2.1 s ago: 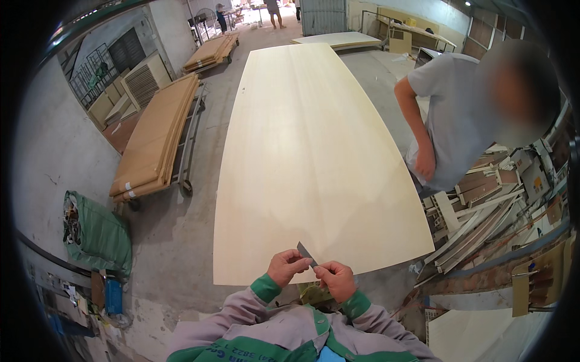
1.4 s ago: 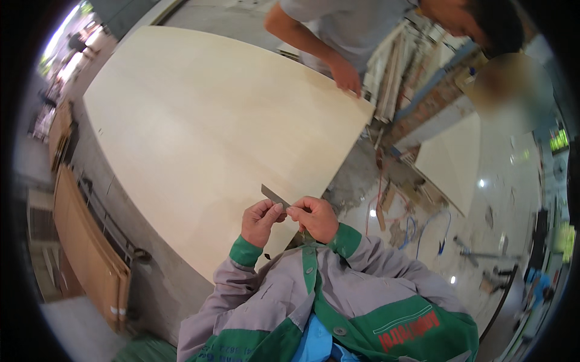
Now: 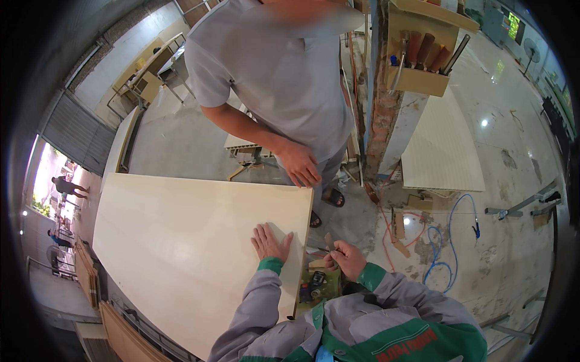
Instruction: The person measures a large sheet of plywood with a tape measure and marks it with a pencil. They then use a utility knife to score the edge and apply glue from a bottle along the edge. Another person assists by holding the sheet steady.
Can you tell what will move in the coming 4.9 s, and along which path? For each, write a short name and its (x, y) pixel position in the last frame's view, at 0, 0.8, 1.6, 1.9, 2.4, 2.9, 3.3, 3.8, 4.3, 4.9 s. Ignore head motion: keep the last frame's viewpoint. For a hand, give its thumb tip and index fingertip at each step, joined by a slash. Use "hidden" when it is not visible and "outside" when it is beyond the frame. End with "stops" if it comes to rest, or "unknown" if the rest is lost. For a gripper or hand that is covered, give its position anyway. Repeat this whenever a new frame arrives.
gray metal knife blade: (324, 251) (312, 223) (310, 239) (309, 189) (298, 246) (294, 291) (296, 291) (280, 358) outside (316, 340)
left hand: (290, 236)/(265, 224) (290, 229)/(263, 217) (298, 236)/(291, 223) (304, 197)/(303, 194) (293, 246)/(297, 244) (281, 295)/(286, 291) (285, 298)/(288, 296) (273, 361)/(275, 359) outside (283, 338)/(263, 322)
right hand: (332, 252)/(329, 254) (317, 227)/(310, 222) (316, 240)/(309, 235) (318, 189)/(318, 189) (312, 251)/(309, 246) (306, 295)/(304, 293) (305, 301)/(302, 297) (294, 360)/(291, 359) outside (321, 346)/(318, 339)

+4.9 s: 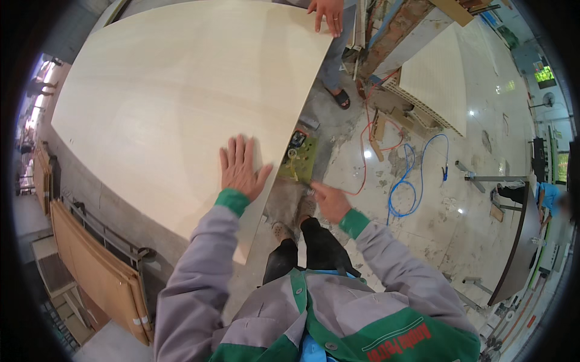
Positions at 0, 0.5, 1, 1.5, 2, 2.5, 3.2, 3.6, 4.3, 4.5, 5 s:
gray metal knife blade: (307, 184) (339, 55) (340, 23) (352, 110) (354, 215) (373, 154) (337, 24) (323, 45) (317, 86) (344, 66) (326, 47)
left hand: (270, 169)/(250, 140) (289, 137)/(259, 109) (288, 140)/(260, 111) (270, 125)/(253, 104) (297, 157)/(280, 126) (314, 55)/(309, 40) (326, 42)/(310, 23) (308, 32)/(300, 19) (309, 28)/(300, 18) (322, 38)/(303, 22) (316, 35)/(301, 22)
right hand: (313, 193)/(309, 183) (342, 60)/(340, 54) (346, 30)/(340, 21) (302, 125)/(295, 114) (351, 224)/(350, 225) (374, 157)/(370, 156) (346, 34)/(339, 23) (334, 51)/(325, 40) (327, 87)/(318, 74) (349, 75)/(343, 65) (337, 52)/(328, 41)

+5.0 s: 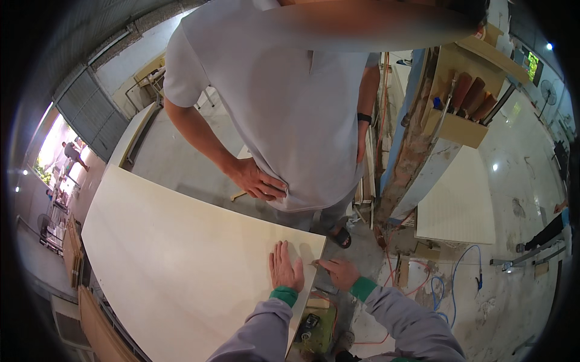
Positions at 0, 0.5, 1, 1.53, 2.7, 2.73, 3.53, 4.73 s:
gray metal knife blade: (316, 263) (319, 284) hidden hidden (310, 287) (310, 286) outside outside
left hand: (301, 261)/(284, 242) (293, 262)/(282, 244) (290, 263)/(280, 245) (313, 261)/(287, 238) outside outside outside outside
right hand: (330, 266)/(318, 256) (327, 288)/(318, 277) (322, 272)/(315, 258) (355, 335)/(351, 327) (310, 307)/(302, 298) (312, 300)/(304, 290) outside outside

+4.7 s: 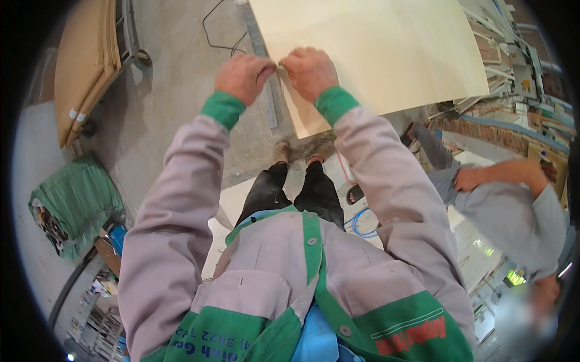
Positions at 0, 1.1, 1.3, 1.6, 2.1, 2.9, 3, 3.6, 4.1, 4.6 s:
gray metal knife blade: (277, 66) (302, 128) (294, 111) (290, 119) (319, 135) (330, 129) (327, 133) (293, 128) (295, 130) (299, 139)
left hand: (272, 74)/(272, 60) (290, 134)/(292, 130) (293, 127)/(295, 120) (296, 137)/(293, 132) (324, 145)/(320, 140) (318, 148)/(309, 144) (324, 147)/(316, 146) (290, 138)/(286, 137) (291, 141)/(287, 140) (293, 145)/(290, 145)
right hand: (291, 73)/(285, 68) (314, 124)/(306, 122) (312, 118)/(301, 117) (315, 126)/(307, 124) (335, 129)/(326, 129) (345, 120)/(334, 122) (337, 124)/(325, 126) (310, 125)/(303, 124) (312, 127)/(304, 126) (312, 127)/(303, 130)

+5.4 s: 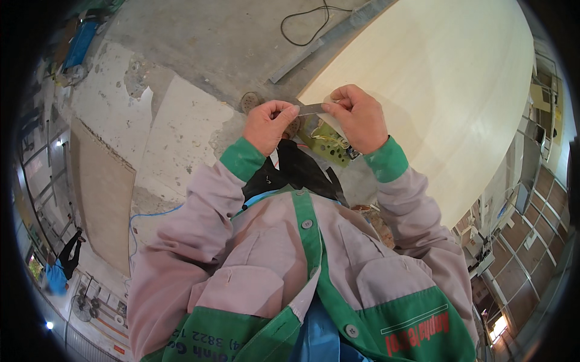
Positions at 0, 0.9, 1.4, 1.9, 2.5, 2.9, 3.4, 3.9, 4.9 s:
gray metal knife blade: (312, 109) (303, 83) (302, 86) (302, 89) (305, 94) (312, 103) (323, 128) (314, 100) (347, 55)
left hand: (297, 107)/(297, 113) (288, 75)/(290, 88) (292, 81)/(283, 89) (292, 85)/(282, 94) (294, 89)/(286, 99) (300, 103)/(293, 113) (307, 123)/(304, 133) (299, 111)/(295, 107) (308, 60)/(294, 46)
right hand: (326, 107)/(335, 101) (321, 88)/(322, 76) (318, 91)/(319, 88) (317, 93)/(320, 91) (321, 96)/(322, 93) (329, 105)/(330, 103) (337, 131)/(337, 125) (334, 110)/(334, 107) (356, 63)/(355, 63)

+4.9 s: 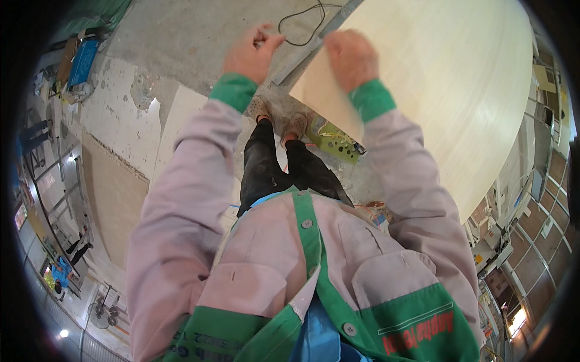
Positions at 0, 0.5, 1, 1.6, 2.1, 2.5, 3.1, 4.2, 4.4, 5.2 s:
gray metal knife blade: (323, 38) (365, 21) (355, 41) (342, 67) (344, 67) (345, 66) (363, 72) (375, 82) stops
left hand: (286, 48)/(273, 39) (284, 89)/(297, 84) (271, 101)/(278, 94) (289, 93)/(294, 88) (285, 94)/(289, 89) (283, 96)/(288, 90) (286, 94)/(287, 93) (360, 130)/(357, 128) (364, 166)/(361, 164) (240, 160)/(239, 153)
right hand: (332, 44)/(332, 45) (371, 32)/(372, 31) (339, 110)/(336, 104) (363, 81)/(363, 76) (360, 82)/(360, 79) (358, 81)/(360, 79) (366, 82)/(382, 70) (400, 355)/(398, 352) (440, 360)/outside unknown

